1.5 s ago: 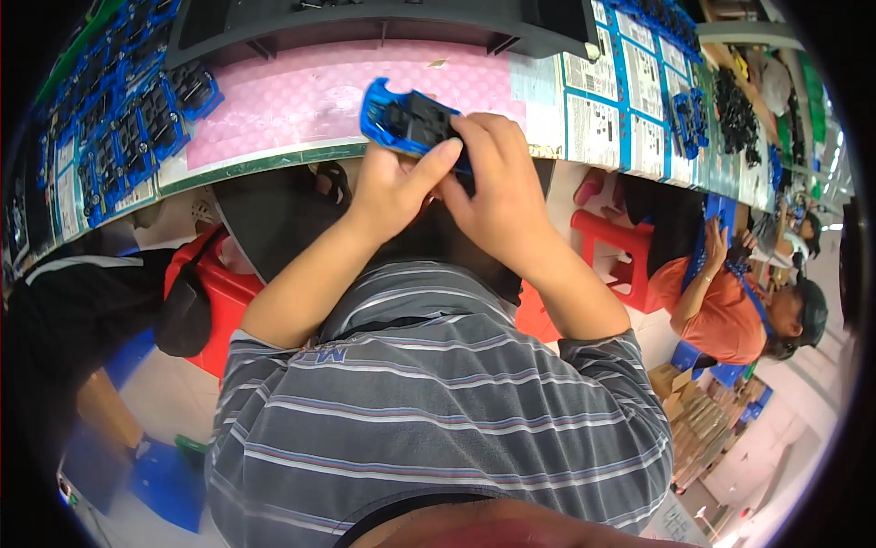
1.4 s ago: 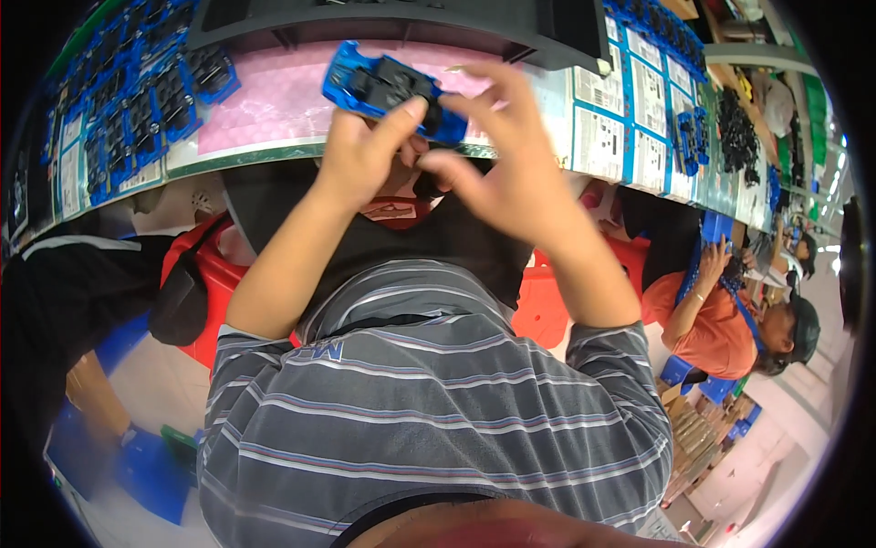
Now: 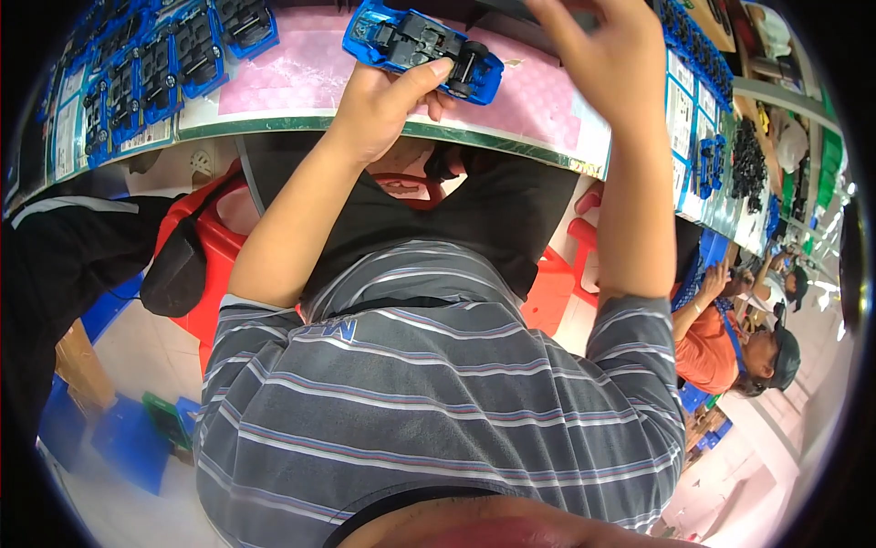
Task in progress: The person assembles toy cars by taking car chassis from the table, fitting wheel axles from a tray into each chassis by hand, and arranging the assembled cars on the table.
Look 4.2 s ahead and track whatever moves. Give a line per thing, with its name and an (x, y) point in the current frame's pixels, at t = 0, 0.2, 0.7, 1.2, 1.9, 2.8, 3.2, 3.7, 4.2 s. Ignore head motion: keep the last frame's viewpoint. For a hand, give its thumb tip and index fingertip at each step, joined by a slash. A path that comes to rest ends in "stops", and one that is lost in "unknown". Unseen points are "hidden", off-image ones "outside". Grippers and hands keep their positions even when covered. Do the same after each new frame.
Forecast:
blue toy car chassis: (422, 52) (432, 50) (422, 51) (431, 46) (71, 177) (74, 144) stops
blue toy car chassis: (704, 167) (704, 167) (704, 167) (704, 167) (704, 167) (707, 162) (519, 146) (421, 57) (415, 56)
axle with black wheels: hidden hidden hidden (404, 37) (58, 169) hidden hidden hidden hidden
left hand: (448, 66)/(454, 60) (456, 58)/(463, 56) (448, 61)/(453, 56) (455, 77)/(463, 67) (63, 176)/(67, 166) (91, 117)/(79, 117) (520, 157)/(521, 102) (448, 60)/(451, 63) (444, 65)/(447, 68)
right hand: outside outside outside (426, 56)/outside (567, 74)/(569, 73) (693, 168)/(711, 174) (563, 215)/(601, 138) outside outside

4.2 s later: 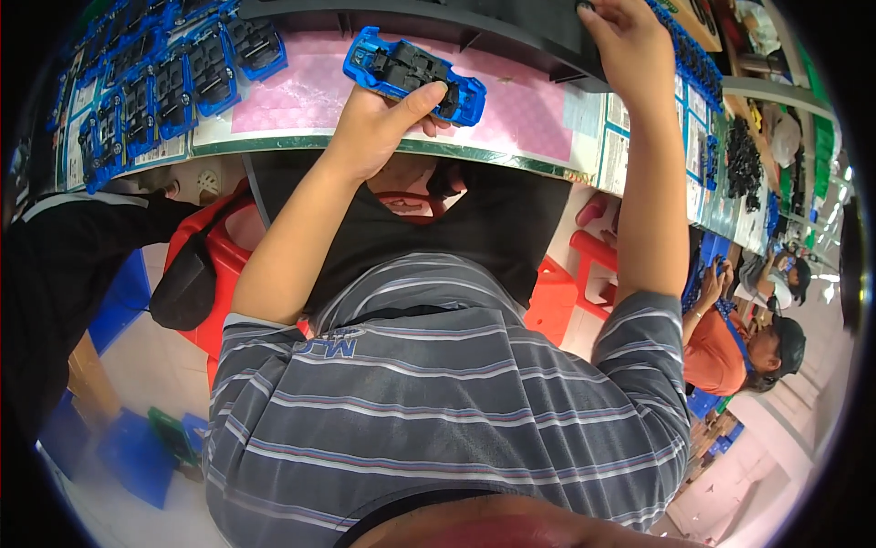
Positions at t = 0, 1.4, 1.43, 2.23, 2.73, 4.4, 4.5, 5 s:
blue toy car chassis: (415, 78) (417, 110) (422, 112) (216, 158) (69, 168) hidden hidden hidden
blue toy car chassis: (712, 162) (712, 162) (712, 162) hidden hidden (432, 80) (432, 80) (441, 78)
axle with black wheels: (589, 8) (465, 112) (467, 115) (245, 169) hidden hidden hidden hidden
axle with black wheels: hidden (469, 49) (455, 55) (164, 151) hidden hidden hidden hidden
axle with black wheels: hidden hidden hidden hidden hidden outside (551, 8) (490, 91)
left hand: (442, 85)/(444, 88) (462, 114)/(458, 102) (465, 115)/(460, 101) (183, 171)/(184, 139) (54, 170)/(63, 165) (456, 83)/(465, 77) (455, 89)/(458, 88) (459, 91)/(468, 80)
right hand: (588, 10)/(596, 6) (500, 36)/(486, 28) (490, 38)/(477, 29) (543, 88)/(542, 84) (562, 104)/(562, 101) outside outside (485, 113)/(508, 72)

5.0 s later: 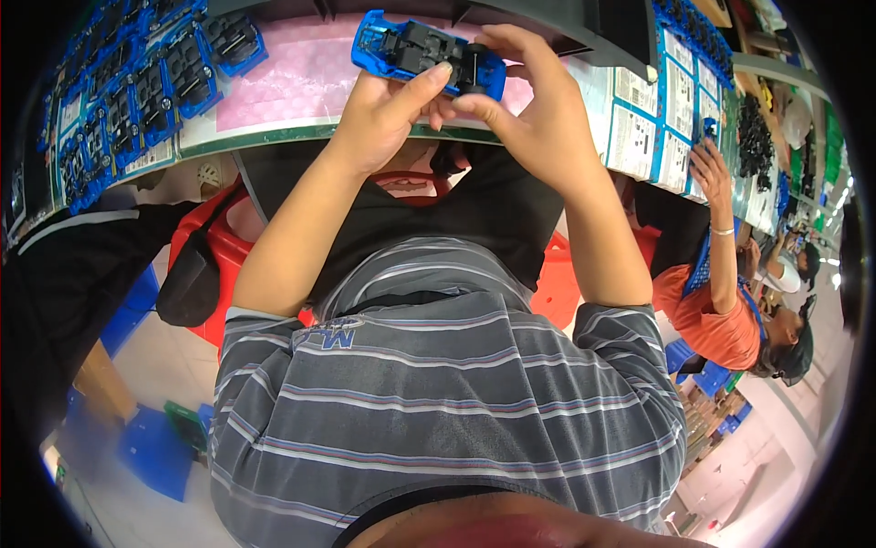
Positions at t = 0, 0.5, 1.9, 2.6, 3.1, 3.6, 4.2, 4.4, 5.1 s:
blue toy car chassis: (428, 58) (429, 55) (431, 72) (407, 91) (110, 247) (41, 238) hidden hidden hidden
blue toy car chassis: hidden hidden (704, 148) (704, 148) (704, 148) (704, 148) (704, 148) (704, 148) (687, 127)
axle with black wheels: (474, 70) (468, 67) (477, 87) (446, 91) (200, 185) (57, 234) hidden hidden hidden
axle with black wheels: hidden hidden (402, 47) (362, 56) (136, 165) (33, 226) hidden hidden hidden
left hand: (439, 72)/(449, 60) (437, 65)/(444, 57) (455, 85)/(456, 83) (410, 81)/(417, 73) (147, 188)/(154, 160) (36, 233)/(43, 222) (59, 182)/(60, 191) (57, 211)/(44, 216) (458, 152)/(459, 120)
right hand: (469, 94)/(490, 48) outside (459, 118)/(477, 44) (447, 131)/(470, 47) (495, 81)/(497, 63) (498, 77)/(498, 59) (502, 81)/(506, 64) (499, 88)/(508, 71) (662, 142)/(675, 140)

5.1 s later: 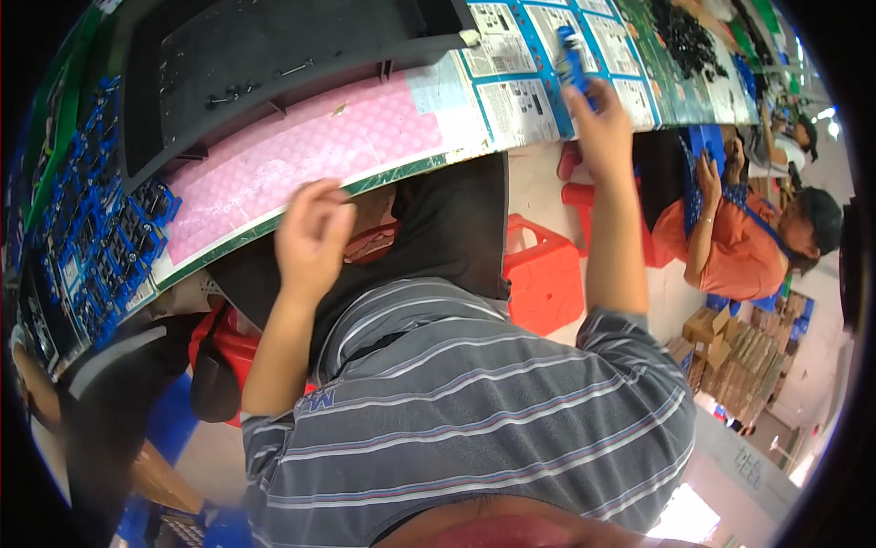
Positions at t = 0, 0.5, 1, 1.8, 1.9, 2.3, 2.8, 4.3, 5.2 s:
blue toy car chassis: (572, 64) (313, 147) (245, 168) (216, 184) (221, 181) (219, 179) (218, 191) (211, 183) (209, 216)
axle with black wheels: hidden hidden hidden (340, 28) (310, 44) (286, 151) (294, 153) (288, 153) (281, 173)
axle with black wheels: hidden hidden hidden hidden hidden hidden hidden (260, 68) (213, 183)
left hand: (346, 211)/(339, 182) (328, 157)/(329, 135) (277, 168)/(265, 136) (269, 161)/(277, 150) (270, 164)/(275, 146) (271, 163)/(273, 136) (278, 164)/(280, 143) (275, 161)/(282, 146) (254, 183)/(267, 167)
right hand: (566, 94)/(588, 85) (502, 21)/(515, 8) outside (342, 16)/(345, 4) (321, 45)/(306, 27) (293, 182)/(295, 152) (295, 181)/(277, 126) (260, 85)/(267, 73) (326, 157)/(332, 139)

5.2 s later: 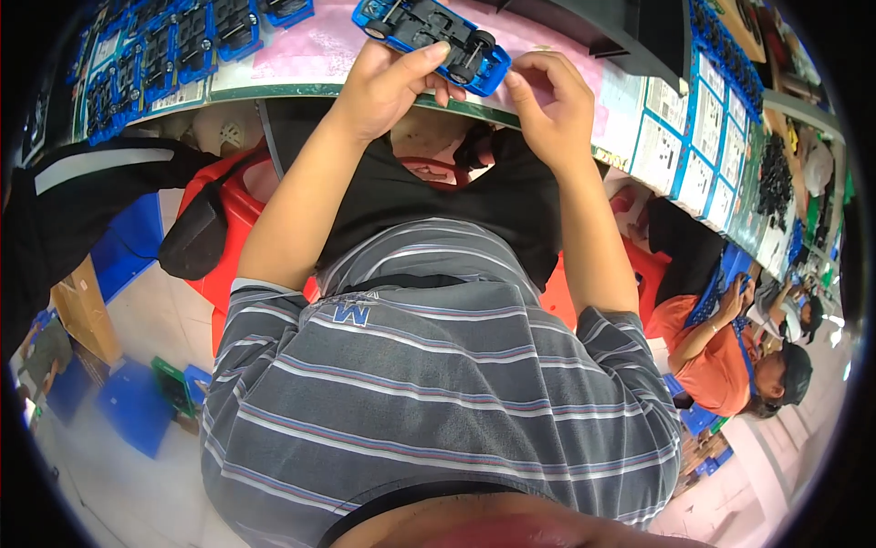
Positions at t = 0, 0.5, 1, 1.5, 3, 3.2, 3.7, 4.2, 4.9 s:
blue toy car chassis: (431, 37) (419, 39) (434, 54) (446, 54) (93, 65) (80, 63) (87, 67) hidden hidden
left hand: (440, 45)/(459, 42) (428, 53)/(440, 6) (430, 61)/(443, 48) (450, 47)/(456, 40) (84, 75)/(88, 80) (88, 52)/(87, 60) (103, 50)/(88, 74) (146, 43)/(137, 44) (329, 73)/(324, 78)
right hand: (508, 74)/(522, 64) (504, 82)/(510, 66) (473, 74)/(465, 57) (503, 67)/(489, 48) (554, 58)/(535, 39) (563, 61)/(543, 41) (562, 55)/(541, 36) (542, 65)/(531, 51) (703, 146)/(708, 141)

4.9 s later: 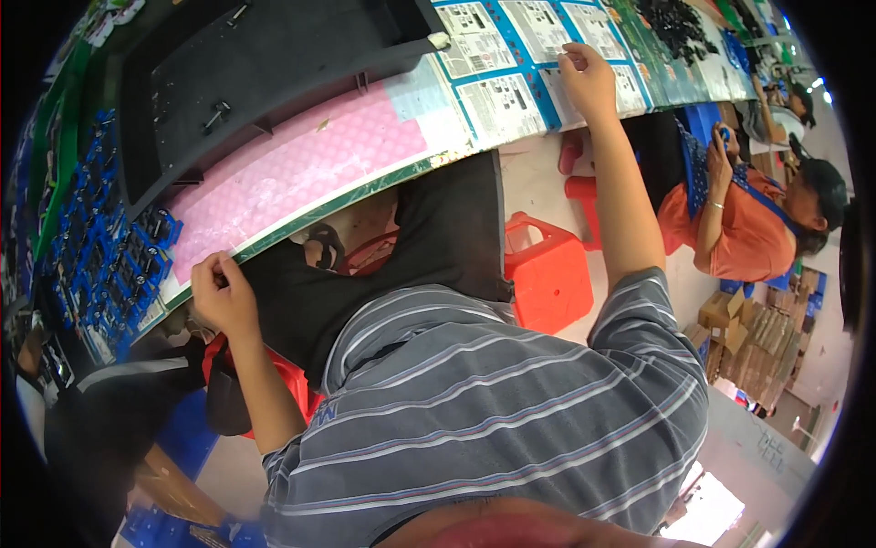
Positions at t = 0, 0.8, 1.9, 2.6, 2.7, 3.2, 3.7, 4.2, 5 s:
blue toy car chassis: hidden outside (245, 197) (249, 192) (249, 190) (250, 186) (252, 190) (244, 203) (109, 378)
axle with black wheels: hidden hidden (237, 129) (277, 186) (277, 186) (278, 182) (280, 185) (175, 292) (122, 377)
axle with black wheels: hidden hidden hidden hidden hidden hidden hidden (212, 209) (97, 379)
left hand: (224, 253)/(224, 257) (276, 228)/(280, 222) (246, 196)/(255, 182) (251, 189)/(260, 179) (251, 190)/(260, 180) (250, 187)/(260, 176) (254, 187)/(260, 173) (265, 199)/(261, 185) (108, 378)/(109, 370)
right hand: (560, 57)/(562, 48) (469, 19)/(484, 7) (239, 155)/(234, 110) (207, 117)/(191, 88) (222, 116)/(199, 105) (224, 112)/(216, 89) (191, 135)/(196, 99) (224, 202)/(214, 163) (294, 150)/(296, 145)

